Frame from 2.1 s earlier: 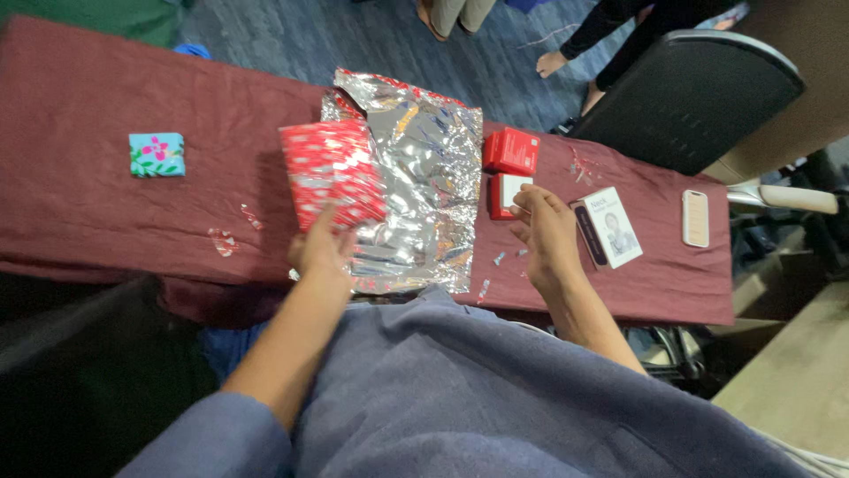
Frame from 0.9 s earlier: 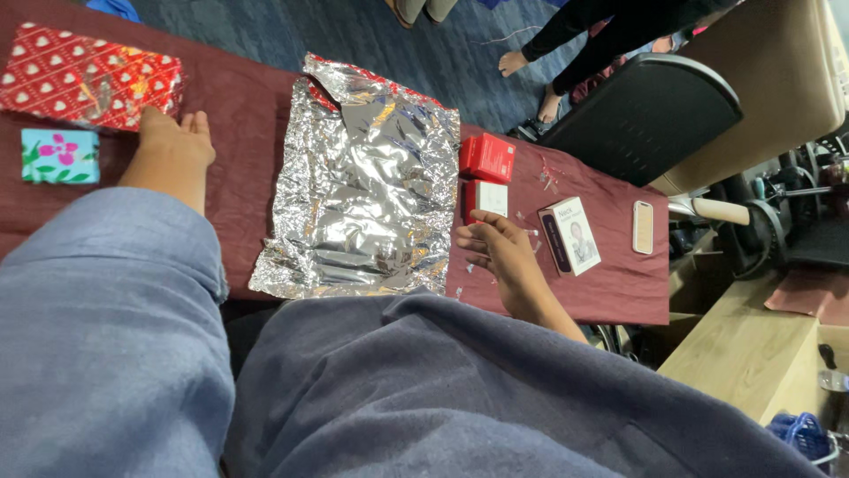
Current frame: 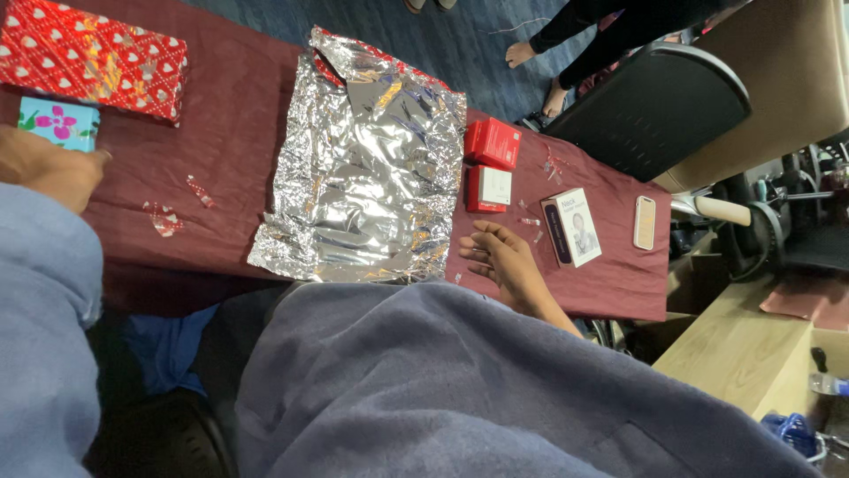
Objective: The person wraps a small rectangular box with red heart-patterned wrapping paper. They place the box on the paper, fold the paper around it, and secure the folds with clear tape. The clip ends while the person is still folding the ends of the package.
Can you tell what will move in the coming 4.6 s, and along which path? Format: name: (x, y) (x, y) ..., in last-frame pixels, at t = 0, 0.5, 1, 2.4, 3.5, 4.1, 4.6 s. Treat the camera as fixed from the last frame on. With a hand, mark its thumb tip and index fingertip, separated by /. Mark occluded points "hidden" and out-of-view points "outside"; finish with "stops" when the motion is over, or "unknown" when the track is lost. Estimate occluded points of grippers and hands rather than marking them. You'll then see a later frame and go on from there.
small blue floral gift: hidden hidden (65, 59) outside stops
blue and white neck holder mount box: (570, 227) (570, 227) (570, 227) (570, 227) (585, 258) (599, 265) (487, 301)
red heart-patterned foil wrapping paper: (367, 166) (367, 166) (367, 166) (367, 166) (398, 208) (397, 194) (347, 218)
right hand: (481, 234)/(475, 224) (482, 235)/(477, 224) (492, 237)/(485, 229) (525, 255)/(521, 253) (558, 247)/(562, 270) (547, 253)/(581, 269) (443, 284)/(474, 227)

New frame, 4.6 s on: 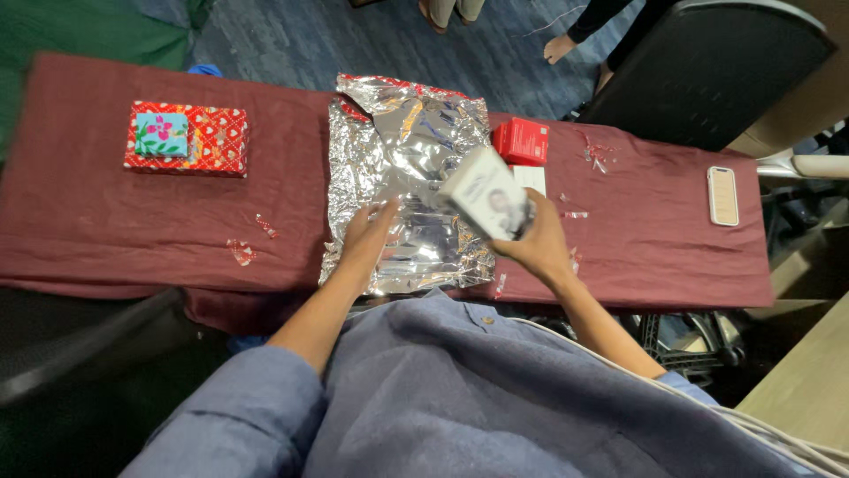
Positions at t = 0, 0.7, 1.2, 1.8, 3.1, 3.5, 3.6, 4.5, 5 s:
blue and white neck holder mount box: (488, 195) (431, 205) (440, 212) (426, 204) (430, 181) (404, 192) (399, 192) (398, 192) (407, 199)
red heart-patterned foil wrapping paper: (409, 186) (409, 186) (412, 166) (409, 163) stops
small strip of clear tape: hidden hidden hidden hidden (478, 177) (513, 200) (529, 216) (535, 259) hidden
left hand: (395, 207)/(385, 209) (400, 196)/(405, 193) (333, 251)/(315, 257) (387, 265)/(380, 275) (443, 205)/(418, 191) (423, 211)/(401, 205) (418, 211)/(396, 207) (411, 212)/(386, 211) (410, 222)/(376, 190)
right hand: (493, 241)/(520, 193) (489, 202)/(483, 192) (494, 212)/(486, 207) (483, 202)/(471, 209) (482, 181)/(477, 186) (522, 210)/(517, 216) (535, 224)/(529, 227) (540, 254)/(535, 259) (520, 258)/(519, 266)

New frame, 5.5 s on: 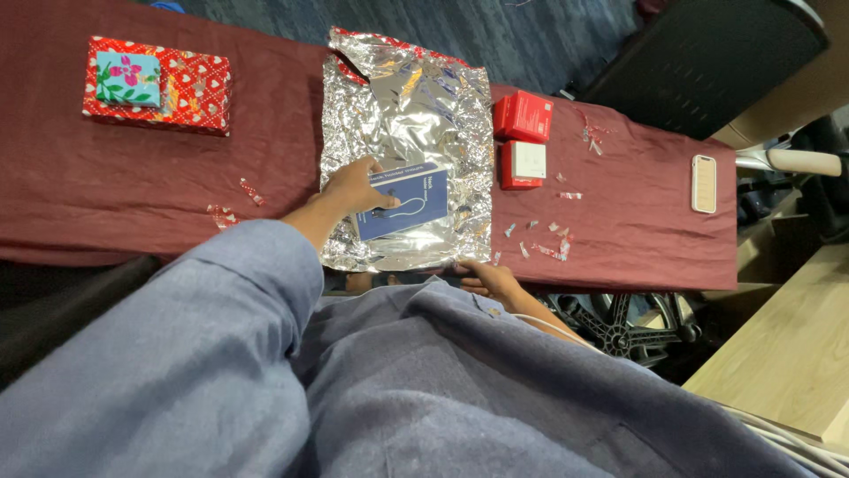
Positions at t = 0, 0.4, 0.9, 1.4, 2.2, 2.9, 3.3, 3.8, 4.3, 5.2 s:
blue and white neck holder mount box: (402, 200) (398, 200) (398, 210) (393, 204) (393, 204) (393, 204) (398, 202) (407, 208) (416, 219) (420, 199)
left hand: (395, 207)/(378, 173) (392, 199)/(378, 166) (394, 204)/(384, 174) (357, 215)/(310, 189) (349, 237)/(343, 242) (334, 215)/(345, 225) (389, 245)/(377, 182) (393, 245)/(384, 182) (401, 224)/(395, 193) (415, 221)/(412, 220)
right hand: (463, 261)/(461, 272) (466, 265)/(463, 271) (466, 258)/(460, 269) (467, 255)/(461, 268) (460, 237)/(454, 245) (469, 224)/(468, 232) (468, 223)/(465, 225) (476, 232)/(472, 232) (495, 218)/(490, 223) (487, 207)/(471, 216)

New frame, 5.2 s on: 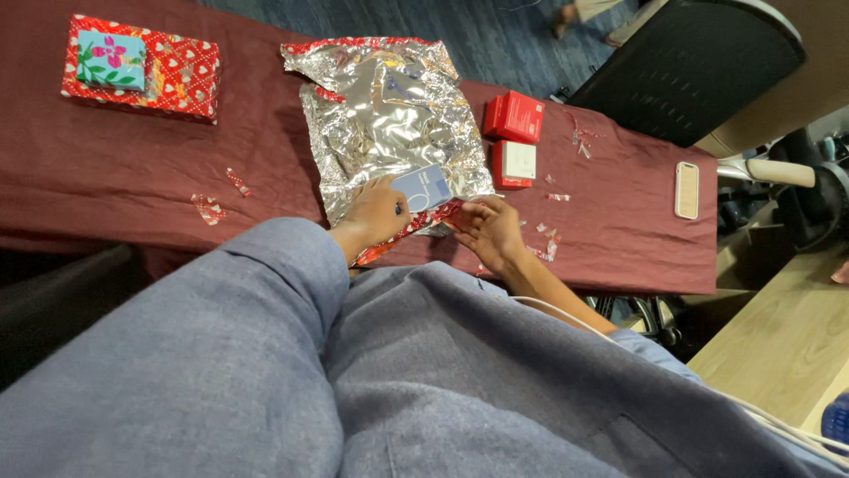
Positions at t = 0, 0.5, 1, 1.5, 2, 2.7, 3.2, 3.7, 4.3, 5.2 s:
blue and white neck holder mount box: (413, 193) (407, 200) (410, 197) (411, 193) (411, 196) (423, 191) (450, 167) (475, 153) (516, 154) (556, 161)
red heart-patterned foil wrapping paper: (393, 143) (387, 147) (388, 141) (381, 139) (388, 161) (398, 167) (418, 166) (438, 155) (441, 159) (448, 145)
left hand: (407, 216)/(404, 215) (398, 222)/(396, 219) (426, 228)/(417, 223) (420, 212)/(407, 214) (422, 210)/(405, 216) (430, 202)/(411, 207) (452, 198)/(424, 158) (406, 156)/(368, 174) (323, 99)/(326, 86) (303, 69)/(302, 53)
right hand: (481, 202)/(464, 211) (443, 247)/(435, 232) (442, 242)/(436, 234) (439, 264)/(436, 257) (429, 228)/(417, 235) (444, 202)/(434, 204) (484, 171)/(472, 171) (507, 140)/(493, 136) (550, 144)/(528, 136) (578, 146)/(547, 142)

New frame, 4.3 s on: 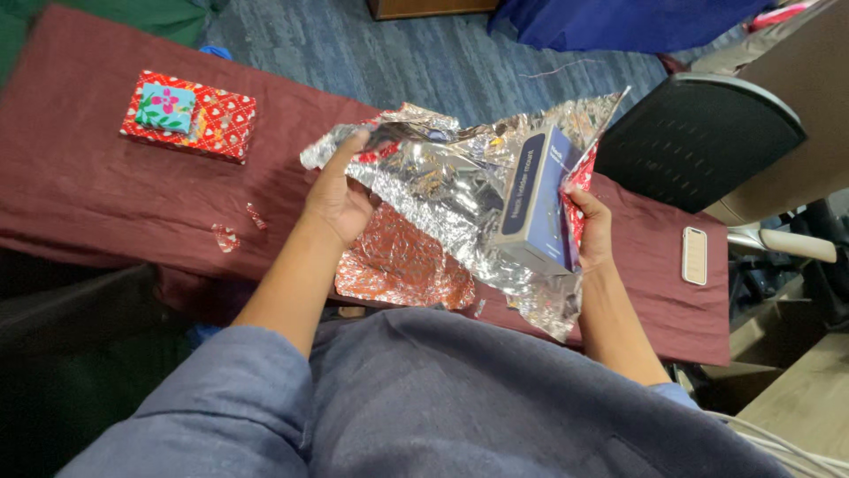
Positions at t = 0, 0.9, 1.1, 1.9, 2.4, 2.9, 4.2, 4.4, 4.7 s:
blue and white neck holder mount box: (537, 199) (577, 208) (571, 193) (556, 121) (546, 108) (515, 176) (512, 209) (512, 174) (561, 126)
red heart-patterned foil wrapping paper: (464, 199) (473, 187) (473, 172) (475, 182) (480, 183) (541, 162) (506, 183) (511, 134) (517, 108)
left hand: (365, 143)/(369, 134) (352, 119)/(353, 108) (347, 82)/(344, 56) (538, 119)/(526, 96) (532, 123)/(526, 96) (580, 38)/(528, 52) (488, 200)/(514, 148) (490, 175)/(474, 140) (526, 140)/(484, 120)
right hand: (570, 192)/(549, 183) (599, 196)/(570, 191) (597, 178)/(580, 178) (586, 129)/(552, 128) (569, 146)/(542, 137) (557, 180)/(549, 148) (530, 219)/(519, 152) (592, 141)/(632, 96) (580, 145)/(553, 134)

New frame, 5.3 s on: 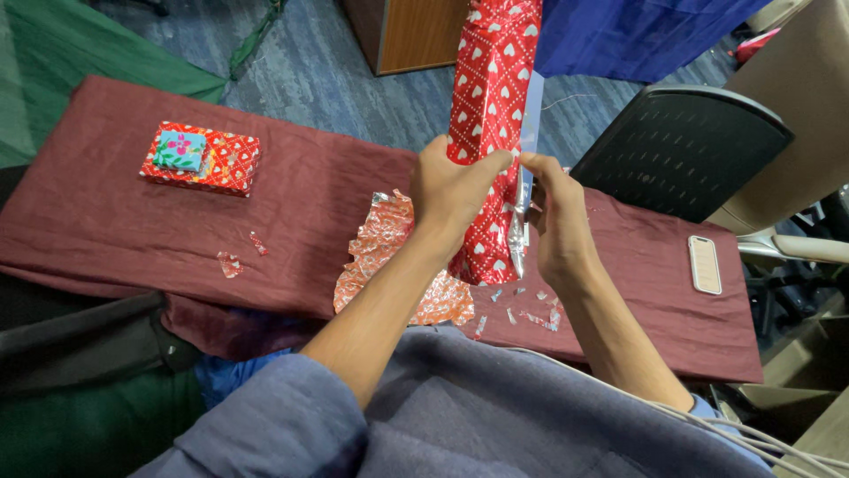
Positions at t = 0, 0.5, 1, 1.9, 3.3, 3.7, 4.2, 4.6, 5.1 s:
blue and white neck holder mount box: (527, 133) (500, 117) (514, 123) (535, 114) (523, 157) (514, 161) (515, 164) (509, 160) (507, 169)
red heart-patterned foil wrapping paper: (488, 135) (461, 127) (473, 136) (494, 140) (480, 151) (474, 145) (479, 153) (473, 154) (471, 154)
left hand: (506, 156)/(483, 149) (483, 136)/(457, 123) (500, 143)/(471, 127) (522, 156)/(485, 138) (506, 180)/(499, 165) (504, 185)/(476, 172) (509, 191)/(472, 188) (505, 194)/(474, 193) (503, 197)/(468, 190)
right hand: (536, 159)/(511, 158) (486, 173)/(484, 135) (515, 153)/(508, 145) (534, 129)/(527, 148) (542, 153)/(514, 163) (529, 169)/(516, 173) (512, 166)/(511, 169) (508, 169)/(511, 170) (514, 172)/(504, 167)

